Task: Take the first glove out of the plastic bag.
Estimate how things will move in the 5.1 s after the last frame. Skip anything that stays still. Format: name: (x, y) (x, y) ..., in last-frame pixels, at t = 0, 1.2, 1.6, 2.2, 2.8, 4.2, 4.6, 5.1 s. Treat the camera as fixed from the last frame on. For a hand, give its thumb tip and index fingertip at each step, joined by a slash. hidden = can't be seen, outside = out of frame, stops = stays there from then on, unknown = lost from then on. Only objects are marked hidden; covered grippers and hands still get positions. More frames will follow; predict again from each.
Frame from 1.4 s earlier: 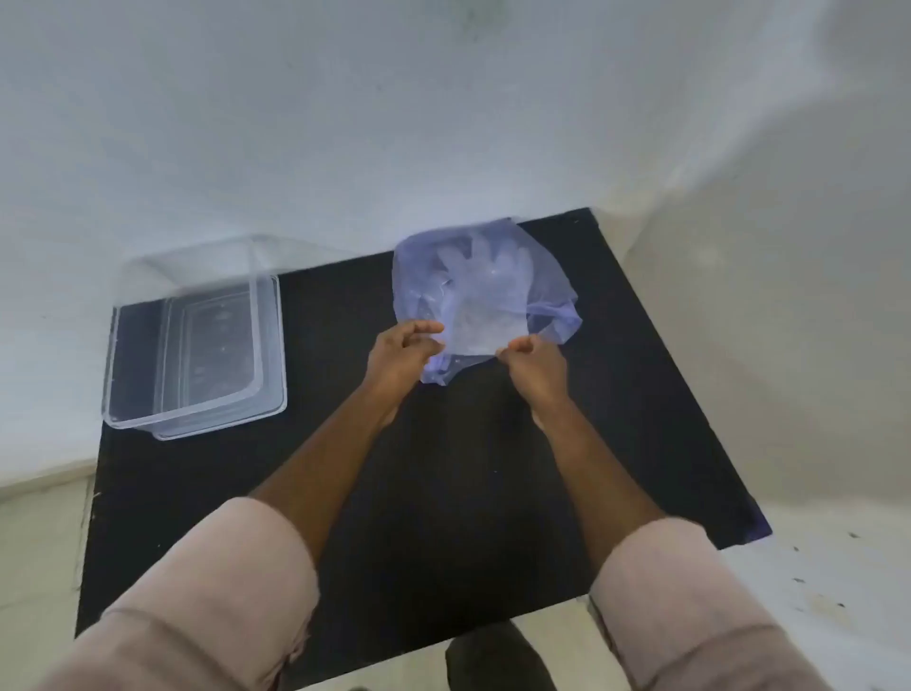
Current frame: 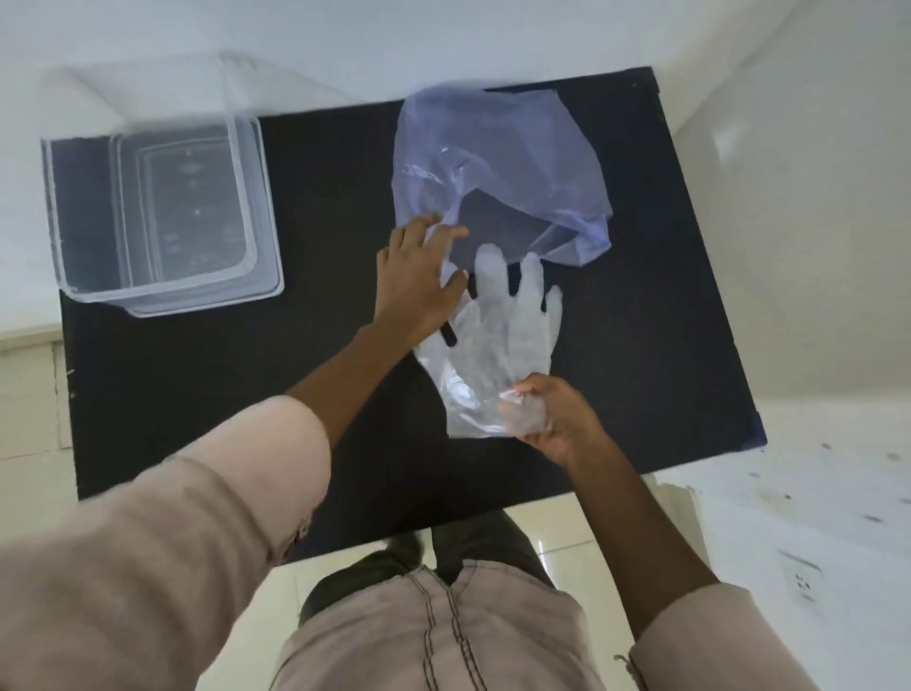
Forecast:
clear plastic glove: (495, 349) (476, 385) (476, 384) (477, 382) (476, 383) (509, 387) (530, 333) (562, 293)
clear plastic glove: hidden hidden hidden hidden hidden (458, 440) (465, 420) (474, 416)
left hand: (460, 276)/(459, 234) (389, 445)/(394, 455) (396, 458)/(389, 457) (394, 443)/(388, 455) (397, 451)/(387, 454) (431, 496)/(415, 467) (432, 492)/(413, 470) (434, 489)/(409, 480)
right hand: (512, 393)/(505, 385) (395, 465)/(423, 439) (413, 447)/(425, 443) (403, 462)/(424, 438) (426, 438)/(435, 431) (523, 325)/(518, 333) (567, 252)/(568, 271) (601, 192)/(606, 195)

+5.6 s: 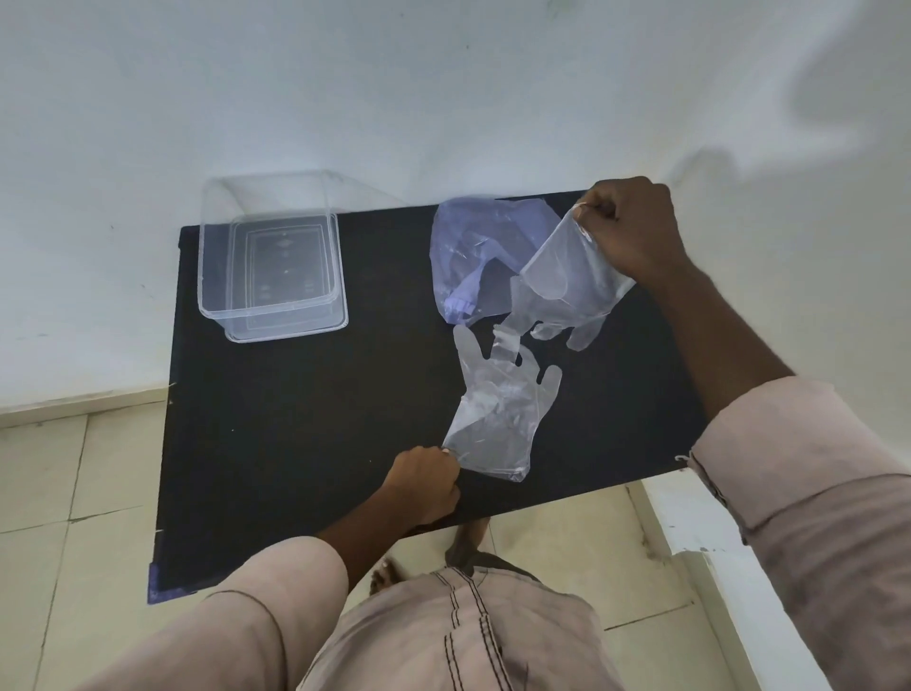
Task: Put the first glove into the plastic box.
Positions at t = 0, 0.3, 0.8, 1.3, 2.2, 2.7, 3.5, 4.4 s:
clear plastic glove: (569, 281) (562, 263) (564, 225) (546, 171) (583, 163) (545, 149) (542, 167) (508, 228)
clear plastic glove: (498, 410) (500, 414) (517, 420) stops
left hand: (460, 479)/(446, 473) (475, 425)/(472, 421) (518, 181)/(515, 182) (483, 133)/(481, 137) (534, 184)/(527, 102) (491, 77)/(499, 71) (496, 136)/(427, 119) (424, 258)/(393, 137)
right hand: (583, 202)/(579, 209) (582, 180)/(576, 191) (552, 126)/(563, 108) (618, 149)/(612, 151) (637, 58)/(630, 69) (620, 65)/(608, 72) (590, 43)/(575, 61) (568, 68)/(561, 88)

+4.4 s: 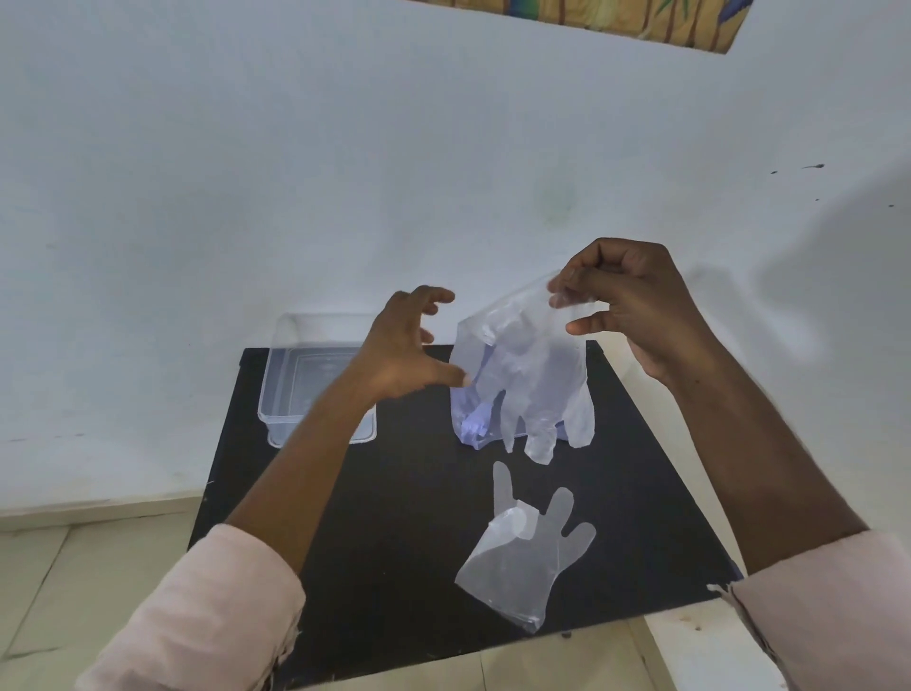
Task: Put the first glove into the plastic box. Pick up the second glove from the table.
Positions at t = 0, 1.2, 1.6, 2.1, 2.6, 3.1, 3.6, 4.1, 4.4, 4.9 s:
clear plastic glove: (534, 359) (441, 347) (378, 329) (331, 312) (311, 248) (326, 342) (326, 370) (327, 376) (328, 392) (328, 392)
left hand: (470, 377)/(455, 300) (397, 289)/(405, 290) (332, 274)/(343, 282) (290, 249)/(297, 258) (280, 222)/(288, 225) (302, 374)/(302, 377) (310, 398)/(308, 409) (313, 407)/(298, 422) (334, 351)/(340, 348) (459, 477)/(468, 477)
right hand: (569, 276)/(566, 286) (479, 288)/(471, 294) (417, 277)/(408, 283) (356, 253)/(349, 254) (343, 225)/(346, 236) (350, 366)/(347, 372) (352, 396)/(349, 399) (350, 405)/(353, 409) (368, 356)/(364, 349) (489, 480)/(480, 478)

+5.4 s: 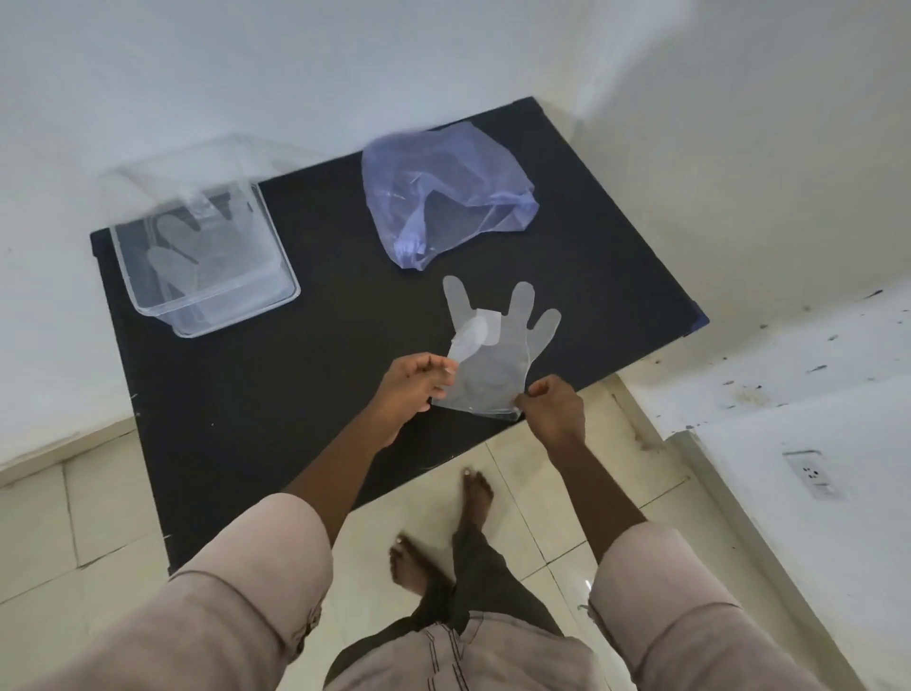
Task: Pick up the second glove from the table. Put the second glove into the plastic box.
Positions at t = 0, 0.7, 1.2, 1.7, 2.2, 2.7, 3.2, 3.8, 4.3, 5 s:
clear plastic glove: (492, 356) (490, 354) (470, 328) (417, 211) (392, 187) (386, 175) (423, 178) (398, 135) (396, 123) (389, 99)
left hand: (446, 373)/(458, 370) (461, 391)/(454, 371) (430, 298)/(433, 296) (337, 257)/(338, 223) (245, 257)/(247, 243) (228, 154)/(207, 46) (316, 109)/(330, 100) (317, 250)/(318, 221) (286, 103)/(280, 31) (263, 25)/(281, 23)
right hand: (519, 394)/(528, 397) (515, 357)/(523, 355) (481, 313)/(477, 289) (420, 136)/(416, 153) (398, 98)/(399, 115) (373, 91)/(372, 109) (416, 54)/(414, 64) (397, 14)/(393, 21) (390, 22)/(387, 33) outside

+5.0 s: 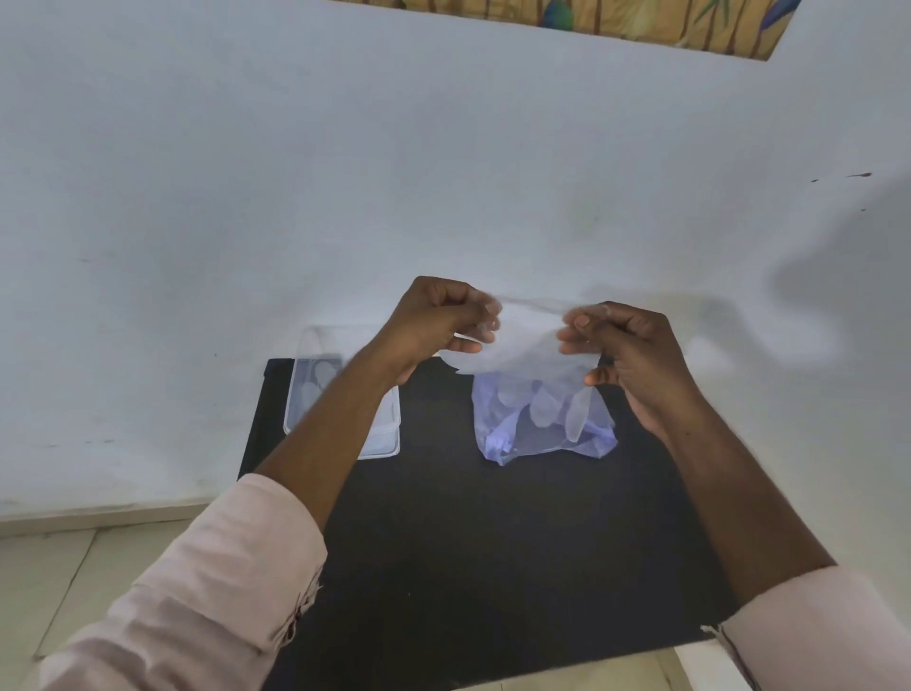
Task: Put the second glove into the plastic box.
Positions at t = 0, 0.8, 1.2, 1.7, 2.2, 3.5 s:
clear plastic glove: (530, 349) (418, 289) (331, 301) (329, 285) (338, 286) (350, 396)
left hand: (487, 315)/(496, 315) (373, 280)/(389, 282) (299, 291)/(305, 293) (302, 260)/(307, 259) (307, 297)/(311, 295) (327, 421)/(321, 428)
right hand: (580, 313)/(565, 315) (457, 277)/(449, 284) (366, 290)/(357, 292) (364, 269)/(350, 270) (366, 299)/(361, 307) (383, 423)/(385, 431)

